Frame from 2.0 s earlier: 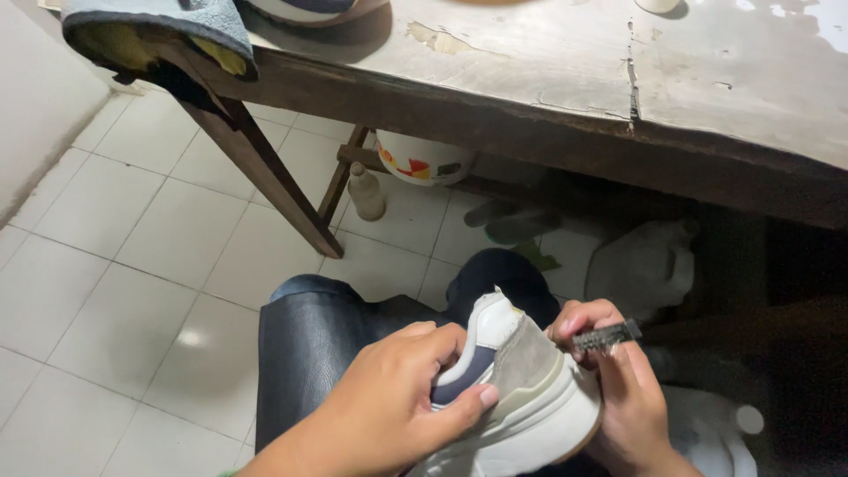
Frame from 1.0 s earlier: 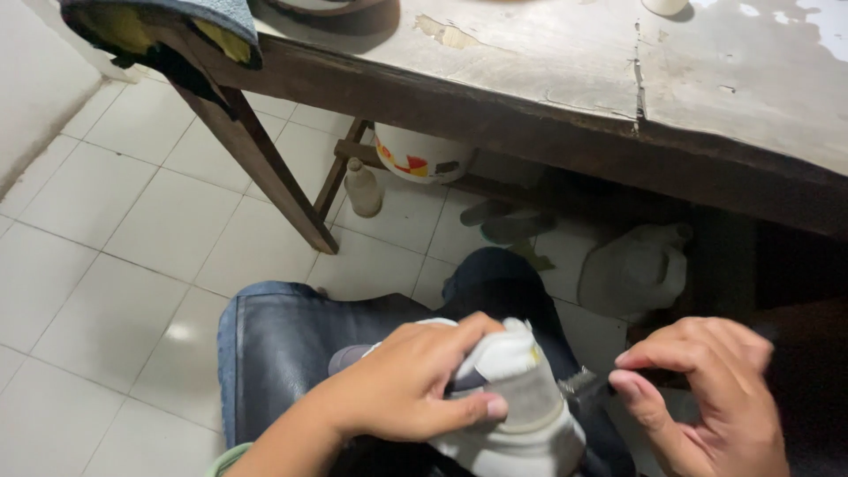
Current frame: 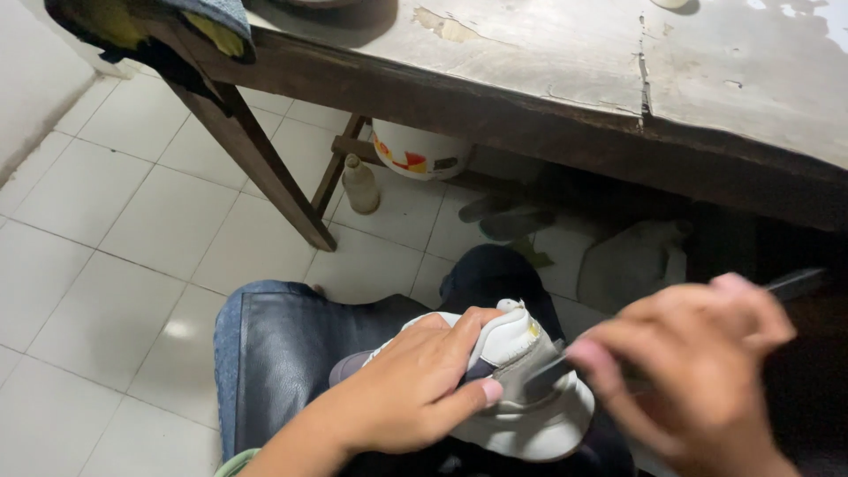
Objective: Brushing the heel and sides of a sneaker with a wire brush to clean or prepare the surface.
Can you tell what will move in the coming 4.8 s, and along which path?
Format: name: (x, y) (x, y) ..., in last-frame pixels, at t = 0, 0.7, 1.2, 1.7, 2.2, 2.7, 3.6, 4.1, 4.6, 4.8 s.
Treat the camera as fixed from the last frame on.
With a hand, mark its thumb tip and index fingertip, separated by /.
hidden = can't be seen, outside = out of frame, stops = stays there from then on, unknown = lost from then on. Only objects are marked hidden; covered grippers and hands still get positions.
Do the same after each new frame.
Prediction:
black wire brush: (669, 331) (691, 276) (640, 323) (648, 313) (687, 281) (654, 346) (651, 332) (682, 314) (671, 329) (656, 363)
left hand: (491, 389)/(508, 331) (479, 368)/(514, 321) (476, 362)/(510, 327) (477, 367)/(512, 326) (476, 363)/(508, 323) (474, 359)/(507, 323) (484, 376)/(496, 327) (492, 389)/(490, 336) (480, 379)/(484, 333) (478, 380)/(481, 333)
right hand: (569, 349)/(582, 345) (613, 290)/(623, 294) (569, 336)/(575, 334) (580, 328)/(587, 324) (608, 302)/(615, 303) (566, 357)/(575, 357) (590, 362)/(591, 353) (612, 347)/(614, 343) (618, 348)/(619, 347) (568, 386)/(578, 376)

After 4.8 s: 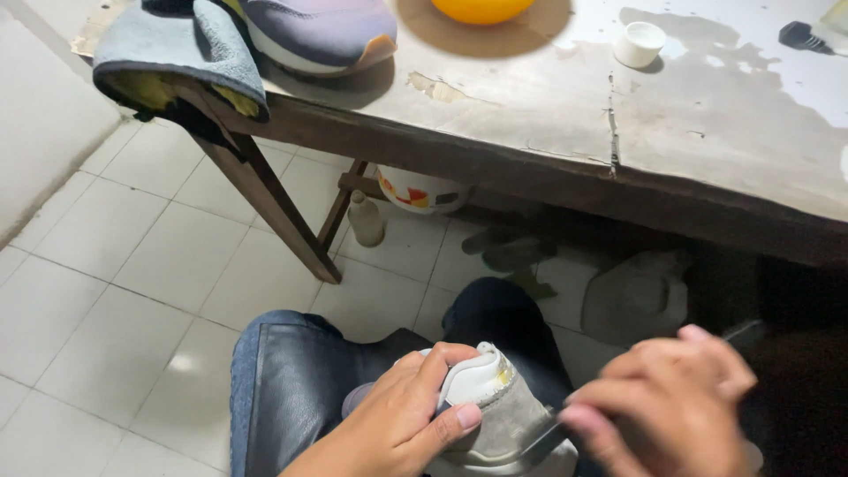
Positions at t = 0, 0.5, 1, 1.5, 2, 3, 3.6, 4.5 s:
purple and gray sneaker: (477, 413) (478, 415) (482, 416) (484, 419) (484, 420) (479, 422) (467, 428) (446, 418)
black wire brush: (643, 391) (603, 393) (638, 358) (702, 338) (646, 373) (682, 337) (651, 351) (647, 358)
left hand: (472, 408)/(477, 361) (469, 410)/(477, 366) (474, 397)/(484, 364) (482, 390)/(490, 359) (487, 391)/(497, 365) (469, 394)/(482, 362) (444, 449)/(448, 383) (480, 432)/(454, 413)
right hand: (560, 414)/(570, 404) (539, 409)/(545, 401) (559, 383)/(567, 381) (608, 359)/(616, 353) (556, 392)/(571, 385) (597, 357)/(603, 359) (619, 359)/(622, 365) (607, 376)/(611, 384)

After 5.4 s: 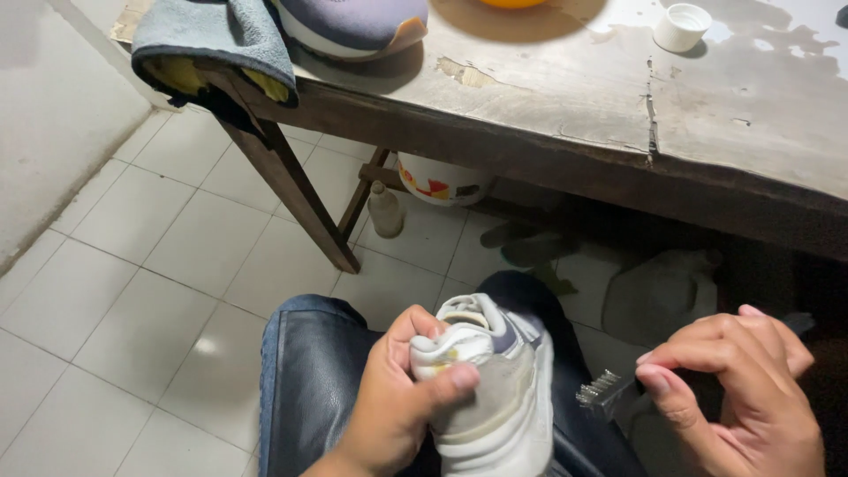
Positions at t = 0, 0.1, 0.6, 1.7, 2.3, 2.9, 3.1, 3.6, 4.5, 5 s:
purple and gray sneaker: (490, 384) (497, 379) (505, 383) (508, 347) (503, 346) (506, 350) (505, 350) (518, 351) (529, 348) (526, 352)
black wire brush: (689, 360) (695, 356) (685, 352) (646, 377) (615, 362) (606, 400) (626, 348) (652, 348) (609, 369) (699, 330)
left hand: (474, 378)/(440, 353) (461, 365)/(432, 355) outside/(451, 443) (462, 400)/(459, 414) (458, 398)/(460, 411) (468, 401)/(459, 416) (460, 403)/(451, 420) (456, 418)/(447, 428) (424, 430)/(419, 439) (401, 427)/(391, 433)
right hand: (647, 366)/(649, 376) (651, 359)/(656, 372) (641, 357)/(647, 369) (547, 408)/(563, 398) (541, 390)/(557, 386) (512, 436)/(529, 427) (557, 386)/(567, 377) (563, 389)/(575, 387) (566, 394)/(565, 385) (635, 352)/(636, 349)

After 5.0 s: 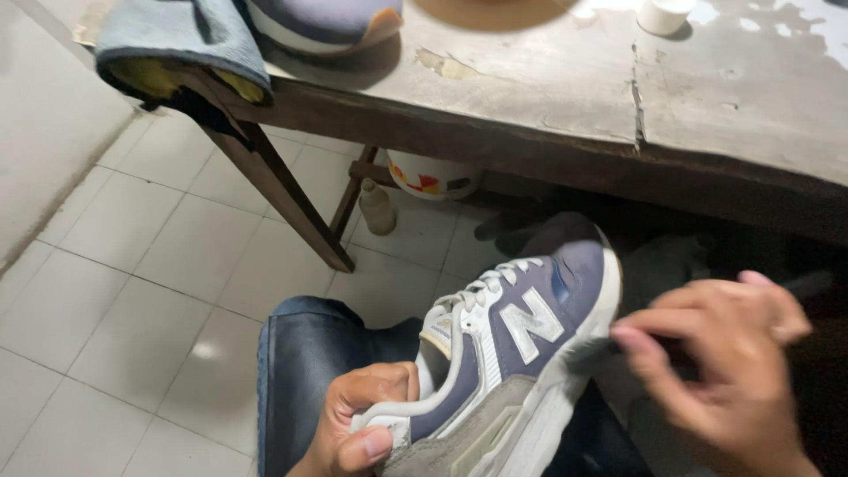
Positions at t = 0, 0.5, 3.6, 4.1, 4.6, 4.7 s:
purple and gray sneaker: (517, 351) (522, 359) hidden outside outside outside
purple and gray sneaker: (325, 23) (325, 23) outside (54, 133) (273, 253) (320, 279)
black wire brush: (689, 321) (744, 372) hidden outside (398, 136) (423, 196)
left hand: (392, 434)/(383, 440) (377, 444)/(384, 451) outside outside unknown
right hand: (626, 346)/(627, 342) (723, 350)/(703, 329) unknown

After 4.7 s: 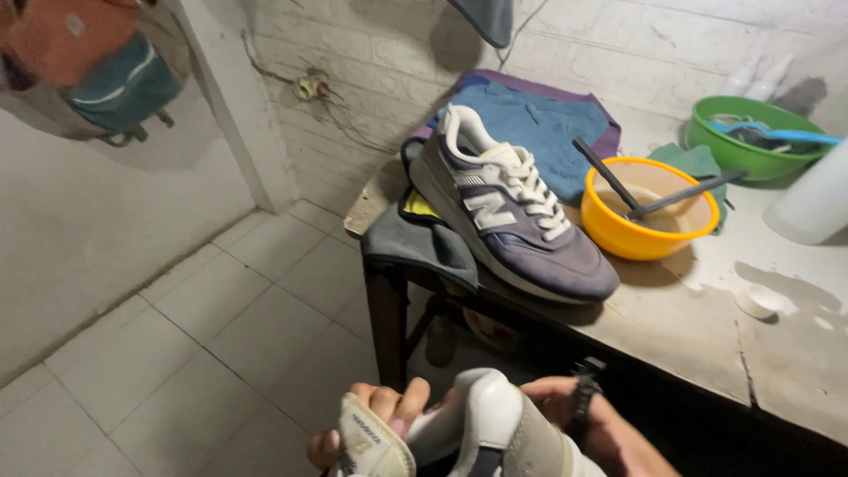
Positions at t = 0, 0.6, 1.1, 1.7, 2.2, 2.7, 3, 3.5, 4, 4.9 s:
purple and gray sneaker: (470, 437) outside outside outside outside outside outside outside outside outside
black wire brush: (583, 404) outside outside outside outside outside outside outside outside outside
left hand: (334, 434)/(355, 434) outside outside outside outside outside outside outside outside outside
right hand: (571, 459)/(532, 392) outside outside outside outside outside outside outside outside outside

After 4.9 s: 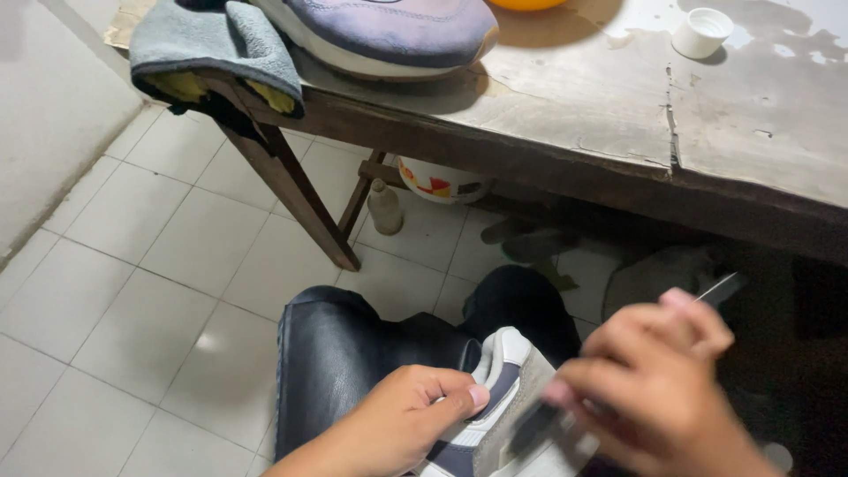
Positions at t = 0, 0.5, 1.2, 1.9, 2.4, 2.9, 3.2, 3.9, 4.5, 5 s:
purple and gray sneaker: (493, 424) (476, 432) (486, 427) (498, 415) (503, 426) (506, 430) (501, 431) (511, 432) (519, 435) (535, 431)
black wire brush: (623, 360) (579, 374) (603, 339) (624, 362) (669, 410) (659, 400) (647, 404) (661, 401) (699, 338) (700, 402)
left hand: (485, 389)/(466, 431) (486, 382)/(464, 420) (485, 384)/(467, 423) (476, 416)/(445, 438) (488, 426)/(451, 449) (492, 426)/(437, 451) (487, 421)/(436, 447) (487, 420)/(436, 449) (487, 418)/(437, 448) (482, 462)/(486, 456)
right hand: (546, 397)/(557, 392) (519, 414)/(526, 417) (541, 375)/(549, 369) (559, 379)/(566, 373) (573, 417)/(585, 419) (561, 418)/(575, 410) (548, 430)/(568, 420) (586, 410)/(594, 404) (615, 366)/(620, 360) (674, 378)/(666, 387)

